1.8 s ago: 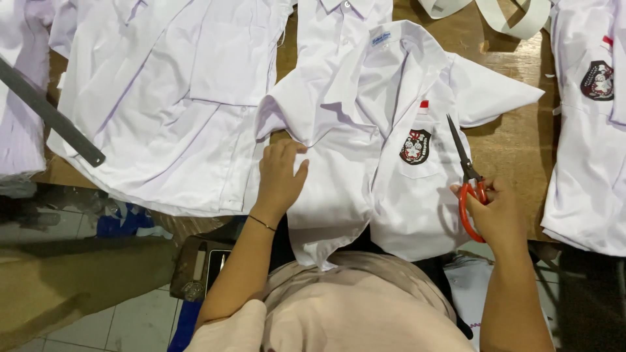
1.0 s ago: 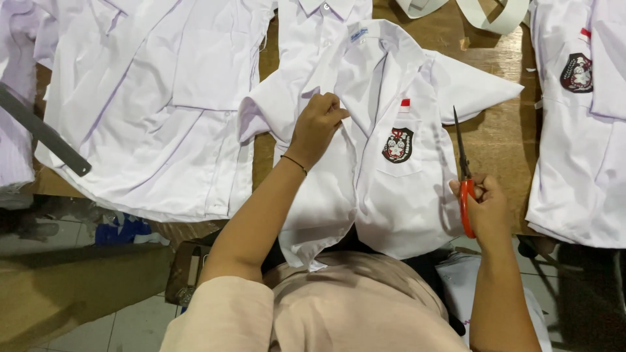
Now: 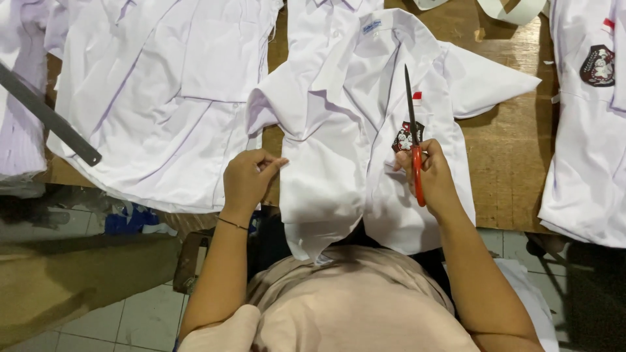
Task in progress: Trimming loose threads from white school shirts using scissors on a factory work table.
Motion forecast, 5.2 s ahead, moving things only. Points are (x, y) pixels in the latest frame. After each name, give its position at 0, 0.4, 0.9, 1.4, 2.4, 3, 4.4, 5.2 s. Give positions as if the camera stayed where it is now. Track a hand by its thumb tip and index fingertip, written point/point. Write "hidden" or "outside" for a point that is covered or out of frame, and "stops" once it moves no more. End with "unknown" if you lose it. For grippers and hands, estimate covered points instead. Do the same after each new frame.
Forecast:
red-handled scissors: (415, 140) (443, 145) (492, 159) (509, 166) (501, 179) stops
white short-sleeved school shirt with badge: (375, 135) (373, 141) (382, 141) (388, 141) (384, 143) (389, 141) (381, 142) (386, 134)
left hand: (286, 158)/(278, 165) (357, 176)/(358, 156) (379, 174)/(374, 172) (364, 206)/(359, 213) (416, 119)/(400, 89) (413, 141)/(411, 140) (352, 105)/(348, 83) (248, 61)/(287, 33)
right hand: (398, 153)/(410, 151) (427, 156)/(440, 158) (474, 168)/(487, 172) (491, 172)/(503, 180) (493, 193)/(518, 189) (451, 151)/(456, 145) (438, 85)/(449, 77) (538, 15)/(541, 25)

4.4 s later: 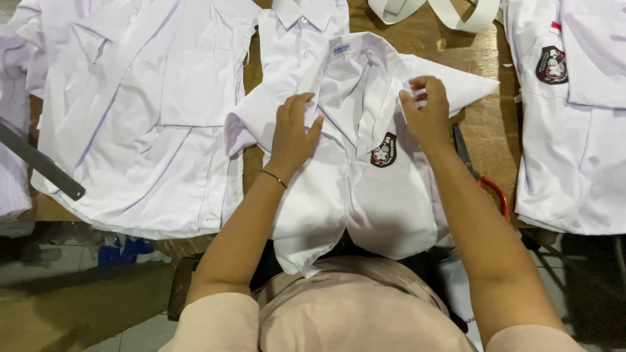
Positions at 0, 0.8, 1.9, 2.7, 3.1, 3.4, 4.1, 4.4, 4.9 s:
white short-sleeved school shirt with badge: (354, 152) (348, 144) (365, 172) (350, 183) (370, 193) (374, 174) (353, 188) (352, 188) (352, 198)
left hand: (322, 119)/(315, 99) (206, 89)/(238, 61) (374, 209)/(363, 201) (197, 90)/(194, 92) (55, 95)/(14, 72) (207, 94)/(189, 78) (345, 182)/(340, 171) (348, 191)/(324, 178) (262, 167)/(257, 165)
right hand: (402, 93)/(411, 85) (473, 25)/(477, 34) (470, 94)/(478, 103) (515, 107)/(535, 116) outside (624, 16)/outside (358, 169)/(380, 161) (366, 182)/(379, 175) (454, 161)/(467, 166)

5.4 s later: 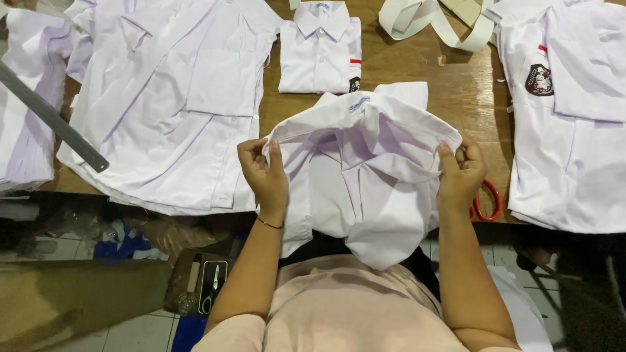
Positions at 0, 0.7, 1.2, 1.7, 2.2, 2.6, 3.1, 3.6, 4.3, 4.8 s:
left hand: (273, 142)/(263, 145) (348, 171)/(348, 160) (363, 174)/(357, 154) (354, 174)/(354, 169) (360, 178)/(360, 173) (356, 182)/(358, 179) (351, 171)/(351, 160) (349, 170)/(348, 155) (349, 173)/(339, 152) (348, 171)/(341, 151)
right hand: (443, 147)/(454, 141) (362, 176)/(359, 164) (363, 171)/(364, 169) (367, 167)/(371, 165) (370, 169)/(372, 170) (364, 172)/(371, 177) (352, 175)/(358, 176) (351, 168)/(357, 169) (353, 170)/(356, 173) (351, 172)/(359, 174)

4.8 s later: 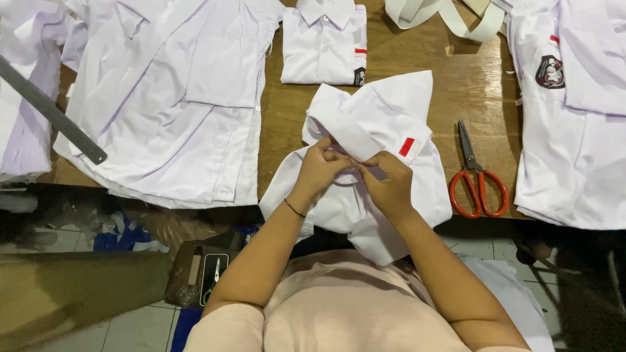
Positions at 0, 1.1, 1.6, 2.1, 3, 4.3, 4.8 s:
left hand: (354, 164)/(347, 143) (365, 154)/(374, 147) (355, 156)/(363, 150) (355, 151)/(365, 151) (357, 146)/(369, 139) (360, 136)/(371, 137) (361, 134)/(373, 137)
right hand: (357, 165)/(365, 167) (379, 157)/(380, 158) (373, 156)/(385, 161) (372, 153)/(372, 149) (378, 142)/(378, 144) (380, 137)/(379, 139) (380, 138)/(378, 137)

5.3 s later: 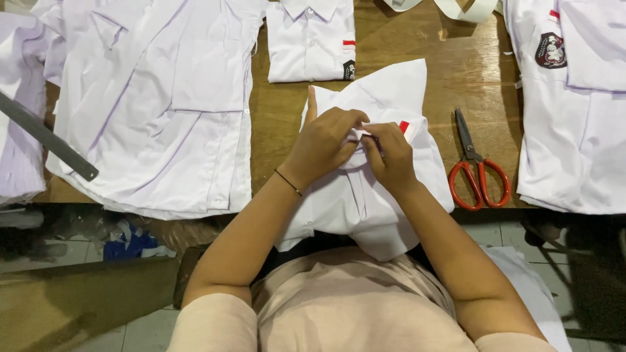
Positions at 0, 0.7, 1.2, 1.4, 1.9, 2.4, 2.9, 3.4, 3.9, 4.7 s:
white short-sleeved school shirt with badge: (364, 160) (366, 162) (366, 161) (365, 162) (361, 169) (367, 175) (366, 174) (363, 175) stops
left hand: (353, 135)/(364, 122) (348, 134)/(354, 138) (349, 135)/(344, 117) (350, 161)/(341, 130) (355, 137)/(349, 125) (357, 149)/(354, 124) (352, 149)/(358, 152) (339, 150)/(346, 152) (346, 161)/(328, 128) (357, 151)/(370, 122)
right hand: (364, 135)/(364, 130) (362, 137)/(359, 131) (372, 130)/(373, 128) (393, 113)/(392, 122) (416, 123)/(403, 122) (397, 136)/(395, 121) (416, 136)/(400, 137) (421, 136)/(408, 145) (391, 157)/(398, 124) (381, 137)/(381, 136)

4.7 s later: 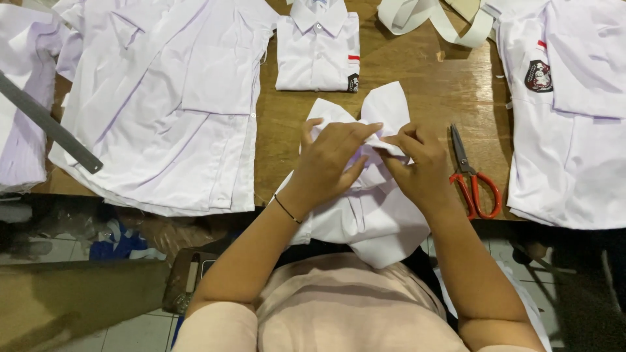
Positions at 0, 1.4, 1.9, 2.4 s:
left hand: (362, 153)/(376, 127) (338, 111)/(356, 109) (321, 126)/(350, 111) (345, 112)/(357, 107)
right hand: (383, 143)/(384, 141) (417, 126)/(417, 118) (418, 119)/(411, 110) (444, 105)/(425, 95)

